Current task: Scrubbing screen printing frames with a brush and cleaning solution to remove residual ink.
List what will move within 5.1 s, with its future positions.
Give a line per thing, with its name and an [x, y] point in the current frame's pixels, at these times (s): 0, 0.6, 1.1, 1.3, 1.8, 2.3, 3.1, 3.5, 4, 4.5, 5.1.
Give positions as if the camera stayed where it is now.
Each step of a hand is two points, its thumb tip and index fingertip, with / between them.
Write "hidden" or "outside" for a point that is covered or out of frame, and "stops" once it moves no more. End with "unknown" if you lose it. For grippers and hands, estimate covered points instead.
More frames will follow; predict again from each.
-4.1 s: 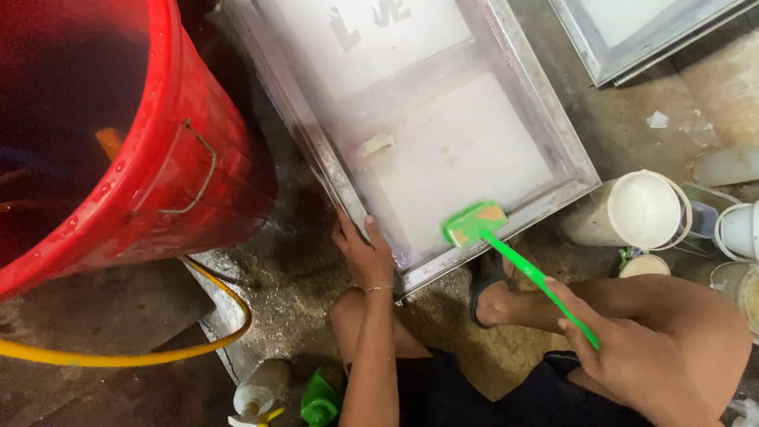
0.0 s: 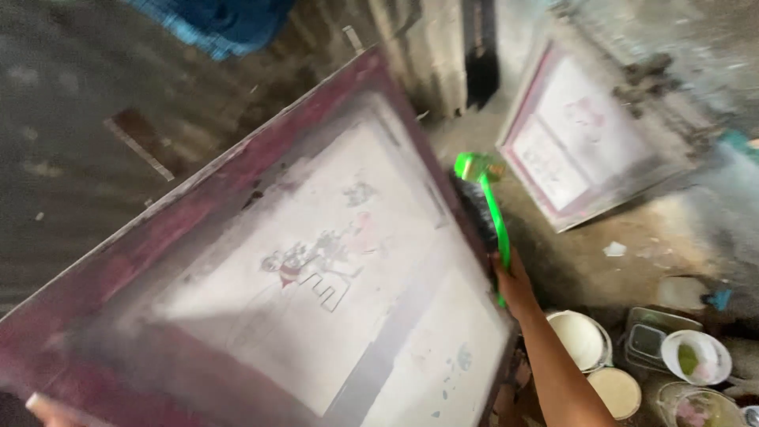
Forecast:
green long-handled scrub brush: [493, 211] [588, 289] [497, 247] [497, 253] [536, 279] [596, 359] [570, 347] [571, 342] [574, 348] [573, 343] [571, 349]
pink-edged screen printing frame: [314, 291] [450, 311] [398, 282] [393, 289] [383, 281] [396, 292] stops
right hand: [498, 255]/[493, 242] [563, 320]/[578, 335] [486, 288]/[498, 290] [486, 292]/[495, 294] [518, 323]/[525, 325] [594, 402]/[607, 410] [574, 367]/[576, 355] [579, 364]/[578, 351] [580, 369]/[581, 358] [577, 363]/[578, 352] [574, 365]/[576, 356]

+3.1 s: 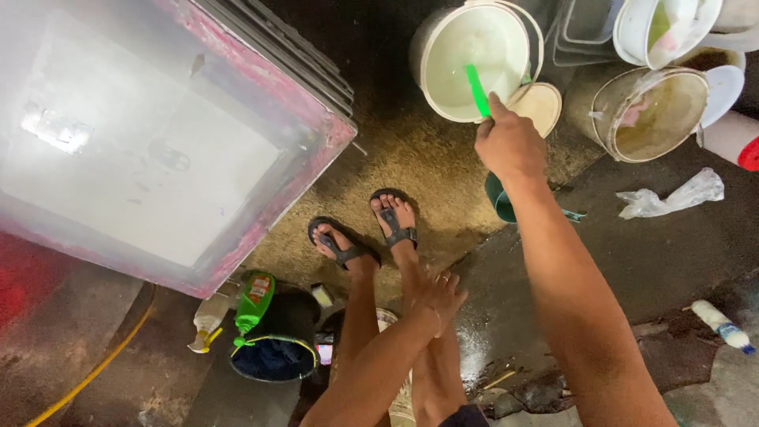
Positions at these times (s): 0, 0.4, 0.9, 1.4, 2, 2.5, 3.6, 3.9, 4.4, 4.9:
green long-handled scrub brush: [478, 91] [480, 79] [483, 87] [482, 80] [478, 91] [472, 99] [184, 297] [170, 278] [125, 283] [169, 245]
left hand: [447, 293]/[460, 281] [444, 292]/[456, 283] [403, 284]/[406, 270] [388, 289]/[381, 277] [419, 287]/[404, 275] [252, 304]/[233, 308] [273, 301]/[243, 267] stops
right hand: [486, 127]/[487, 100] [493, 116]/[491, 91] [493, 122]/[495, 101] [490, 115]/[491, 93] [484, 119]/[486, 100] [475, 118]/[486, 105] [246, 355]/[219, 336] [239, 352]/[223, 318] [200, 343]/[164, 316] [245, 313]/[215, 282]

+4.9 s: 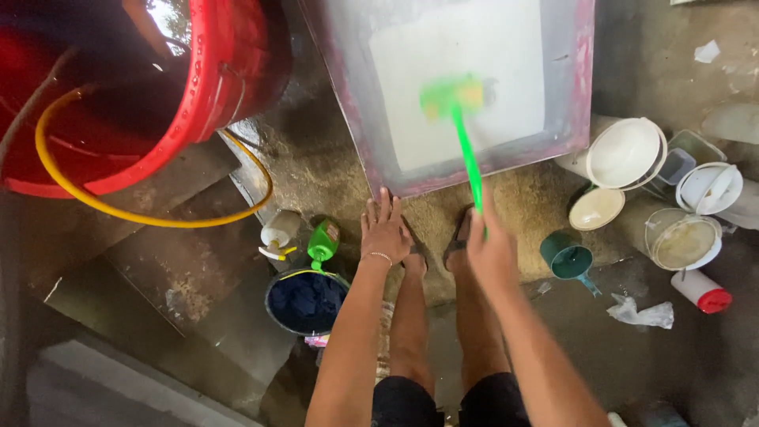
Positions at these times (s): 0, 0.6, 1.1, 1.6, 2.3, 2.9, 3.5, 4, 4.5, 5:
green long-handled scrub brush: [465, 142] [491, 180] [531, 172] [550, 156] [406, 74] [467, 123] [497, 175] [541, 159] [521, 100] [458, 66]
right hand: [480, 216]/[485, 182] [508, 243]/[513, 214] [542, 238]/[549, 209] [556, 230]/[561, 198] [416, 166]/[419, 121] [485, 204]/[489, 166] [514, 233]/[524, 200] [546, 222]/[551, 184] [508, 173]/[511, 150] [467, 141]/[467, 113]

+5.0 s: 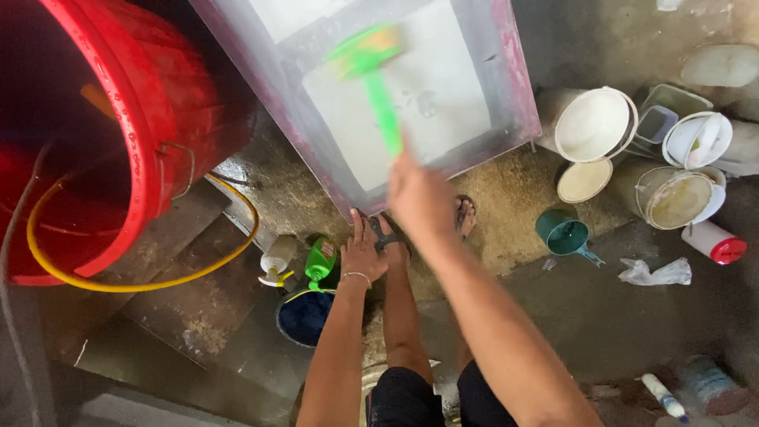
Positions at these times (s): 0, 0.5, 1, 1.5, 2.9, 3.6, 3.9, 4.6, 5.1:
green long-handled scrub brush: [378, 95] [349, 142] [453, 108] [363, 146] [354, 105] [411, 213] [407, 127] [465, 116] [473, 87]
right hand: [403, 163]/[400, 135] [391, 198]/[391, 179] [461, 178]/[462, 158] [392, 219]/[387, 186] [381, 185]/[374, 152] [433, 259]/[425, 227] [436, 195]/[434, 163] [485, 185]/[485, 152] [496, 169]/[497, 135]

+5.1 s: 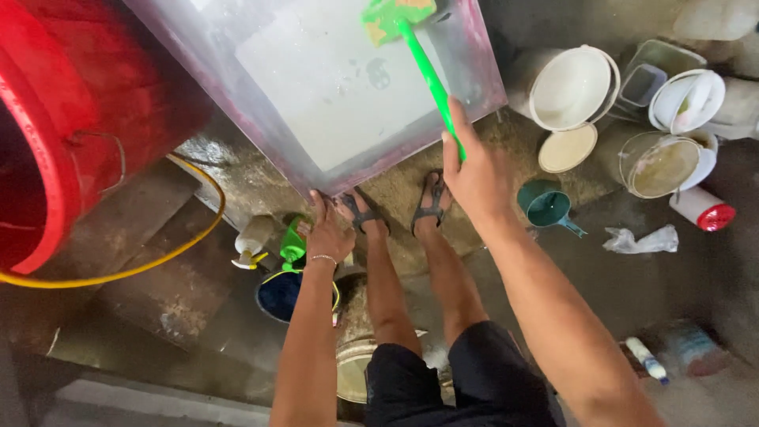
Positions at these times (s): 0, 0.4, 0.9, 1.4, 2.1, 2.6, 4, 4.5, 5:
green long-handled scrub brush: [422, 62] [403, 21] [289, 99] [366, 23] [361, 52] outside [429, 52] [550, 112] [543, 111]
left hand: [351, 233]/[329, 206] [353, 233]/[331, 208] [353, 232]/[331, 210] [351, 233]/[332, 207] [351, 234]/[329, 206] [354, 231]/[345, 202] [358, 225]/[344, 190] [345, 229]/[323, 201] [333, 239]/[313, 204]
right hand: [451, 152]/[450, 115] [424, 113]/[425, 64] [363, 130]/[361, 123] [388, 111]/[388, 68] [386, 138]/[386, 115] [267, 79]/[248, 26] [459, 143]/[462, 102] [549, 141]/[559, 126] [542, 130]/[552, 116]

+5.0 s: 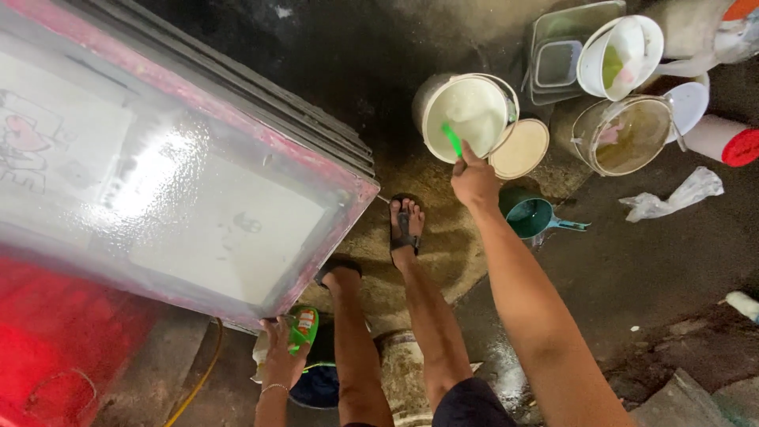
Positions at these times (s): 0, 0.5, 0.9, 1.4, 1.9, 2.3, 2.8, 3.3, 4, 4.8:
green long-handled scrub brush: [454, 141] [454, 136] [467, 154] [457, 206] outside outside outside [76, 229] outside outside
left hand: [307, 343]/[280, 315] [306, 342]/[282, 314] [308, 342]/[282, 314] [319, 332]/[294, 305] [303, 351]/[288, 310] [303, 352]/[292, 318] [297, 357]/[288, 322] [295, 359]/[286, 324] [302, 350]/[293, 317] [309, 343]/[298, 313]
right hand: [460, 162]/[467, 140] [459, 166]/[468, 138] [476, 177]/[484, 161] [476, 280]/[487, 243] [122, 240]/[75, 203] [6, 214]/outside [80, 288]/[29, 248] [141, 281]/[108, 237] [89, 187]/[15, 144] [92, 193]/[22, 149]

